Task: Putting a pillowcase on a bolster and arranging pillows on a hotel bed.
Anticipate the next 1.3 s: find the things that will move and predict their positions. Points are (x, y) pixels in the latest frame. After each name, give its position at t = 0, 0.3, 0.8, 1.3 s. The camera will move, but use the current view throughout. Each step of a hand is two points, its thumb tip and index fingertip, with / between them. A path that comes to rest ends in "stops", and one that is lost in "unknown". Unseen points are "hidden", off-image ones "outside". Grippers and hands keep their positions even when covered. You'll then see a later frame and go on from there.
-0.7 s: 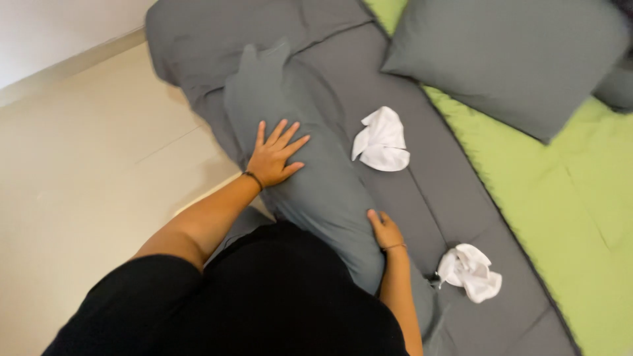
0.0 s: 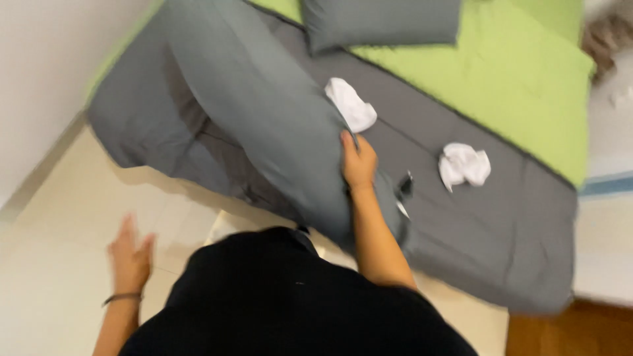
gray bolster pillow: (282, 119) (196, 75) (268, 77) (248, 47)
left hand: (154, 239)/(132, 218) (62, 274)/(22, 266) (91, 209)/(74, 194) (82, 156)/(84, 149)
right hand: (342, 135)/(344, 142) (216, 67)/(233, 69) (274, 93)/(302, 83) (252, 73)/(272, 76)

